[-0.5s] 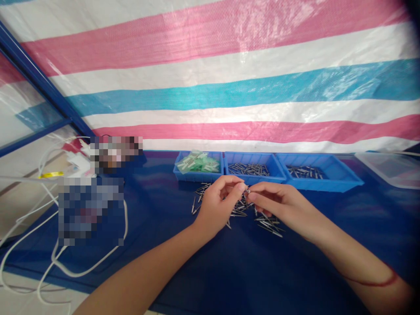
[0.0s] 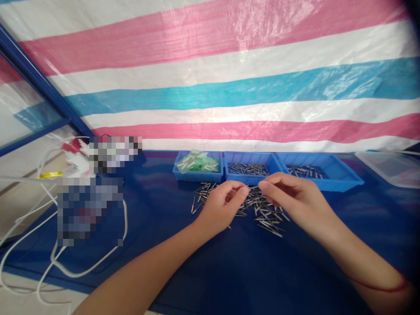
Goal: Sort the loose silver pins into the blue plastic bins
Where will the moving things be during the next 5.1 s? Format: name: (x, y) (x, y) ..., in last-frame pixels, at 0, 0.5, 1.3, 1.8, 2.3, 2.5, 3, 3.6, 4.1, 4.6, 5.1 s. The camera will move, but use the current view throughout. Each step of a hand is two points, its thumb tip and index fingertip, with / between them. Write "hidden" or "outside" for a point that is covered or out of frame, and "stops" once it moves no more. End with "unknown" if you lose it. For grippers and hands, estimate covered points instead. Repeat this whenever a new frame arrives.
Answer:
silver pin: (254, 186) (330, 157) hidden hidden hidden hidden hidden hidden hidden hidden hidden
silver pin: hidden hidden hidden (251, 196) (244, 190) (246, 186) (245, 187) (247, 185) (283, 167) hidden hidden
left hand: (248, 190)/(250, 192) (253, 219)/(252, 212) (248, 210)/(250, 204) (248, 199)/(253, 196) (239, 187)/(244, 184) (240, 189)/(245, 187) (240, 184)/(242, 183) (242, 187)/(243, 184) (255, 208)/(252, 195) (248, 212)/(246, 209) (248, 212)/(245, 208)
right hand: (259, 185)/(261, 194) (339, 159)/(343, 157) (261, 189)/(259, 186) (250, 201)/(245, 197) (247, 197)/(242, 195) (252, 191)/(247, 188) (249, 191)/(243, 200) (252, 189)/(252, 190) (293, 170)/(292, 171) (326, 162)/(329, 157) (267, 183)/(266, 179)

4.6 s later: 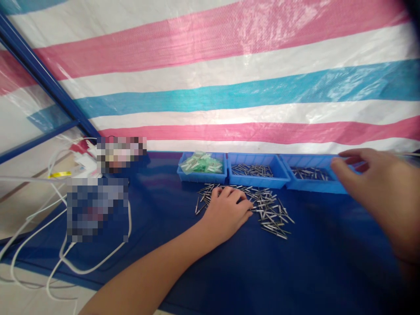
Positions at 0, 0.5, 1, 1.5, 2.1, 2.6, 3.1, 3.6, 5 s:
left hand: (253, 212)/(250, 210) (252, 212)/(250, 209) (251, 201)/(251, 201) (253, 194)/(250, 190) (247, 186)/(247, 186) (250, 190)/(251, 189) (265, 221)/(258, 201) (251, 211)/(247, 211) (245, 184)/(239, 175)
right hand: (331, 163)/(335, 158) (272, 183)/(271, 180) (261, 194)/(256, 190) (256, 194)/(253, 193) (248, 196)/(243, 201) (260, 190)/(260, 189) unknown

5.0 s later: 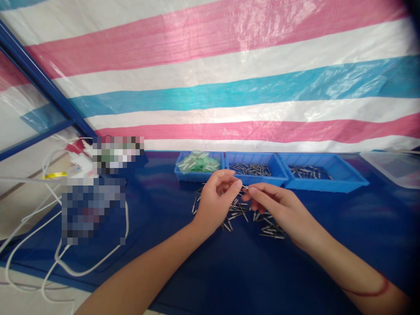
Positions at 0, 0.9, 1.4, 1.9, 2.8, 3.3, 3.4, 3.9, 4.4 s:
left hand: (241, 185)/(235, 175) (244, 186)/(246, 188) (258, 220)/(252, 207) (248, 215)/(247, 214) (243, 206)/(256, 204) (248, 201)/(258, 180) (250, 202)/(256, 178) (252, 197)/(252, 197) (252, 198)/(250, 195)
right hand: (248, 190)/(243, 195) (256, 190)/(256, 187) unknown

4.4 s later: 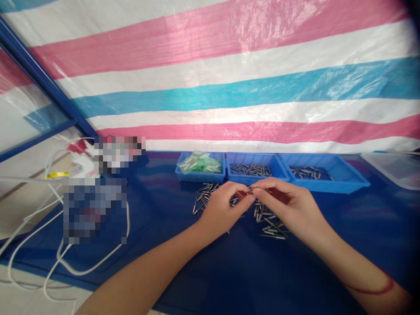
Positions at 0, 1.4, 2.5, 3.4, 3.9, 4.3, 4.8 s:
silver pin: hidden hidden hidden (247, 189) (250, 186) (311, 157) hidden
left hand: (253, 198)/(252, 196) (248, 214)/(243, 212) (242, 190)/(246, 191) (246, 188)/(250, 186) (245, 189)/(248, 189) (237, 186)/(242, 180) (226, 194)/(229, 196)
right hand: (254, 192)/(251, 190) (319, 170)/(326, 174) (241, 205)/(234, 205) (248, 197)/(241, 195) (257, 190)/(258, 191) (318, 158)/(318, 158) (239, 209)/(233, 203)

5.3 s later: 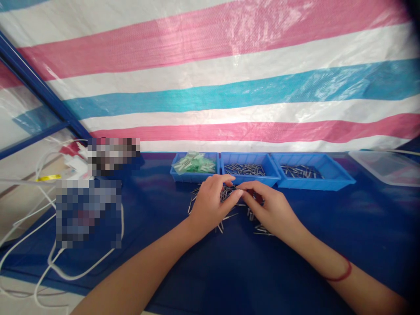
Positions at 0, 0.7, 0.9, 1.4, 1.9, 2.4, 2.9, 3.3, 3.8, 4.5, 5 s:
silver pin: hidden hidden hidden hidden hidden (245, 195) (241, 186) (239, 189) (239, 190) (246, 187) hidden
left hand: (239, 193)/(236, 181) (235, 187)/(236, 188) (234, 187)/(236, 188) (237, 189)/(239, 192) (243, 212)/(242, 207) (244, 199)/(244, 198) (242, 191)/(239, 187) (239, 186)/(238, 184) (238, 185)/(240, 186) (243, 190)/(244, 192) (247, 212)/(245, 204)
right hand: (242, 193)/(237, 191) (240, 195)/(234, 194) (241, 194)/(240, 194) (252, 189)/(251, 194) unknown

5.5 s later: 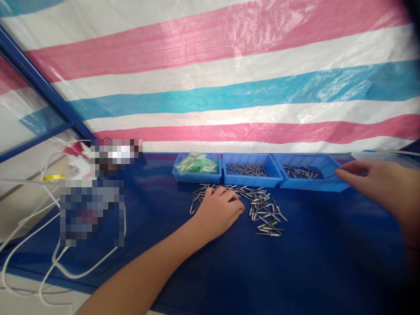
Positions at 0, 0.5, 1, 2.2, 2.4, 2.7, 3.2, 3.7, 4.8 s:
silver pin: hidden hidden hidden (244, 188) (247, 186) (252, 186) (334, 172) hidden hidden
left hand: (243, 211)/(242, 211) (242, 210)/(238, 202) (236, 206)/(234, 207) (240, 186)/(243, 186) (240, 186)/(242, 184) (248, 196)/(250, 195) (246, 214)/(244, 210) (241, 211)/(238, 210) (250, 190)/(251, 196)

